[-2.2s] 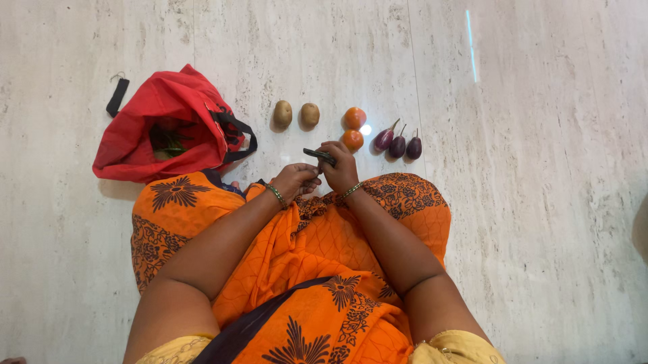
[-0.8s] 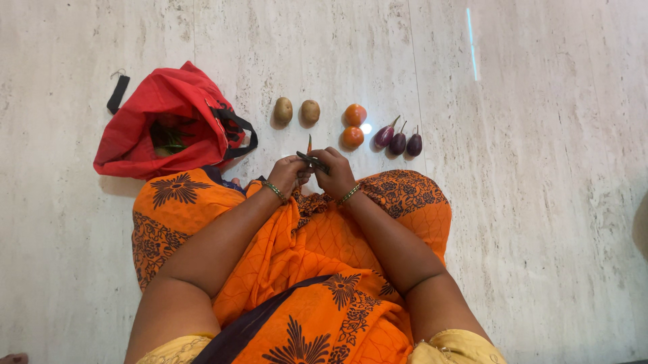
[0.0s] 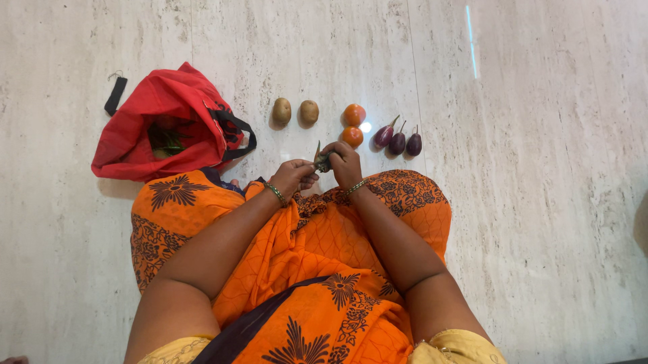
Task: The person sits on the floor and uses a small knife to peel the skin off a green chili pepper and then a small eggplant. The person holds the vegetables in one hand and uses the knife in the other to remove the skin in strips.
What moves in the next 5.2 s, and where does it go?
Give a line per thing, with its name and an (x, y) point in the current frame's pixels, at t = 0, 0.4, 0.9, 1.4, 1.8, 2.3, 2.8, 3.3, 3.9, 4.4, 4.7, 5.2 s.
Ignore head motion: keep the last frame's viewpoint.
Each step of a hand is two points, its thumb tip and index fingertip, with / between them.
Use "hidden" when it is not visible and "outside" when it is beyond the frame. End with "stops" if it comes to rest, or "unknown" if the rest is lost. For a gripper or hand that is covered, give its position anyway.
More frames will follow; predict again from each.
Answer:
dark green chili pepper: (323, 162) (326, 160) (330, 155) (322, 159) (338, 146) (325, 155) (327, 157) (323, 161) (325, 157) (325, 160) (329, 158) (322, 162)
right hand: (331, 154)/(325, 154) (322, 164)/(324, 145) (322, 155)/(327, 148) (318, 161)/(319, 153) (331, 150)/(338, 134) (324, 159)/(324, 142) (324, 158)/(326, 153) (320, 161)/(323, 157) (322, 157)/(323, 148) (325, 157)/(321, 151) (326, 152)/(325, 146) (321, 159)/(318, 154)

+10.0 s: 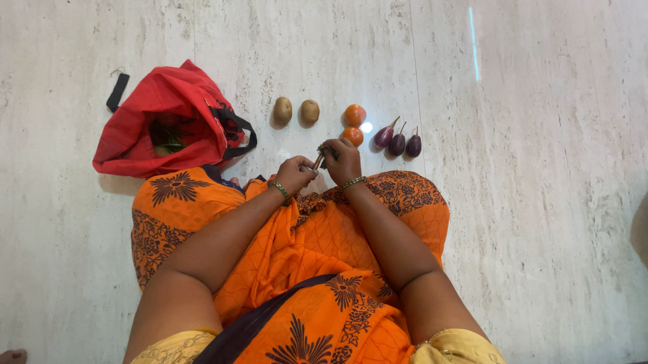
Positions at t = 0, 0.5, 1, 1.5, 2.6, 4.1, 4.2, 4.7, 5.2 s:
dark green chili pepper: (325, 154) (320, 160) (315, 163) (321, 155) (320, 156) (324, 154) (319, 159) (320, 158) (314, 165)
right hand: (326, 150)/(325, 145) (321, 155)/(319, 150) (315, 160)/(311, 154) (321, 150)/(320, 145) (321, 151)/(319, 146) (324, 149)/(323, 145) (320, 155)/(317, 149) (321, 152)/(319, 149) (313, 162)/(311, 157)

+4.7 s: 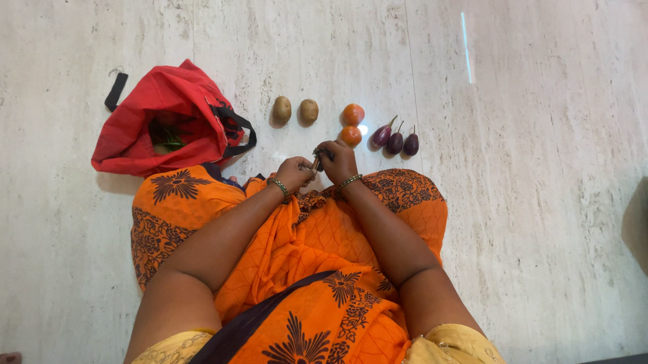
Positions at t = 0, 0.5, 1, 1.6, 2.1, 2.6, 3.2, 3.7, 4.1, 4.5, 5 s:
right hand: (321, 153)/(319, 149) (313, 162)/(311, 157) (323, 150)/(322, 147) (318, 154)/(316, 150) (315, 161)/(312, 154) (320, 154)/(318, 149) (319, 154)/(318, 150) (320, 155)/(318, 150) (312, 163)/(309, 158) (315, 158)/(313, 153) (319, 153)/(317, 148)

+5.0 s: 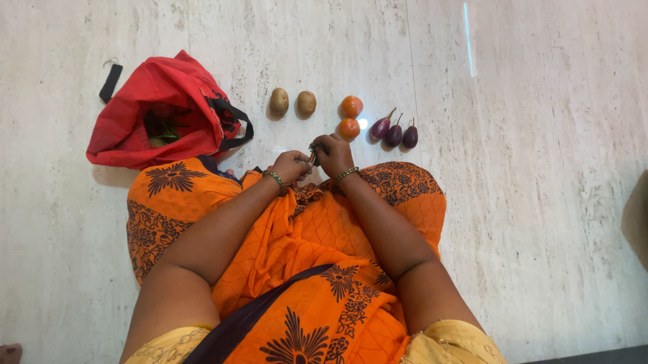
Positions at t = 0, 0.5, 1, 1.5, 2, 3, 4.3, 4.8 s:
right hand: (318, 147)/(316, 142) (311, 156)/(308, 150) (320, 144)/(319, 139) (317, 148)/(315, 144) (312, 152)/(309, 146) (311, 156)/(308, 150) (316, 148)/(314, 143) (311, 158)/(307, 153)

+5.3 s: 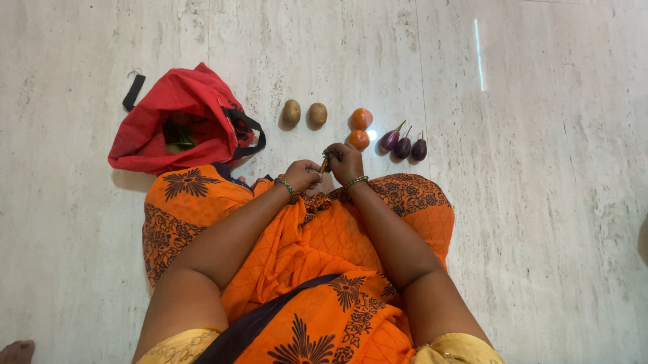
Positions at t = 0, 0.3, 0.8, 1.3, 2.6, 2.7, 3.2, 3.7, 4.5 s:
small pointed knife: (324, 166) (316, 153) (325, 165) (317, 155) (321, 165) (318, 157) (325, 165) (318, 158) (318, 159)
dark green chili pepper: (330, 159) (320, 163) (332, 156) (322, 164) (326, 159) (321, 163) (331, 156) (319, 168) (320, 168)
right hand: (332, 154)/(329, 149) (322, 164)/(317, 157) (335, 153)/(331, 148) (321, 163)/(318, 158) (327, 156)/(325, 151) (322, 161)/(319, 156) (332, 153)/(331, 149) (321, 166)/(318, 161) (322, 166)/(318, 162)

